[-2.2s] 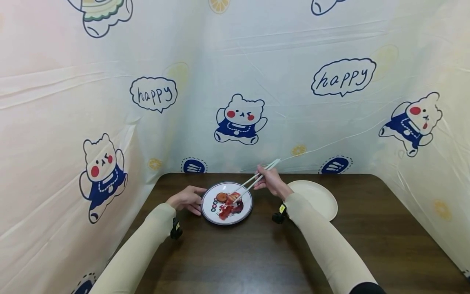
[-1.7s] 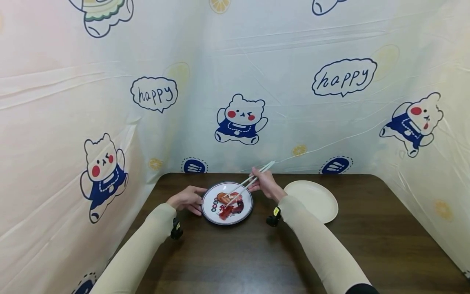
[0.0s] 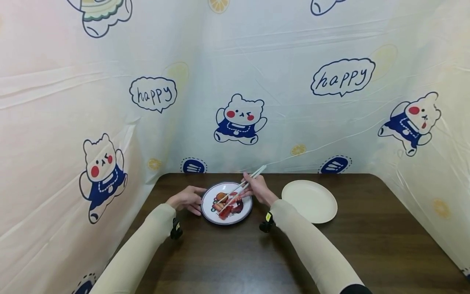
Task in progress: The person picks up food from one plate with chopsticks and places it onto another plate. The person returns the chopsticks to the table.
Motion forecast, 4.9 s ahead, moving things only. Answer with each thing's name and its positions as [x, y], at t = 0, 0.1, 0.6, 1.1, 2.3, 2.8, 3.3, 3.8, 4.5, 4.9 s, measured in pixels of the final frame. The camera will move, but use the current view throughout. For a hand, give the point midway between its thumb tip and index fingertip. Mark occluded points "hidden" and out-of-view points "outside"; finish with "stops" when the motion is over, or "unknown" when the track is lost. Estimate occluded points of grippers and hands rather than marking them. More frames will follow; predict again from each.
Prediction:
pair of pale green chopsticks: [243, 186] [243, 186] [243, 186] [244, 183] [270, 178] [280, 178] [279, 184] [275, 196] [269, 212] [269, 218]
right hand: [237, 178] [237, 178] [236, 177] [239, 174] [263, 170] [272, 170] [268, 179] unknown

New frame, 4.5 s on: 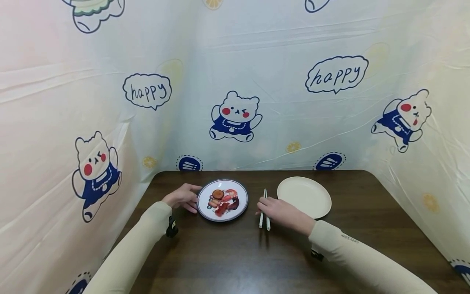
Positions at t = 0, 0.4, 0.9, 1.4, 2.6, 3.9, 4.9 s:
pair of pale green chopsticks: [264, 209] [264, 215] [263, 218] stops
right hand: [252, 213] [255, 219] [257, 222] [258, 226] [260, 224] [257, 219] [253, 222]

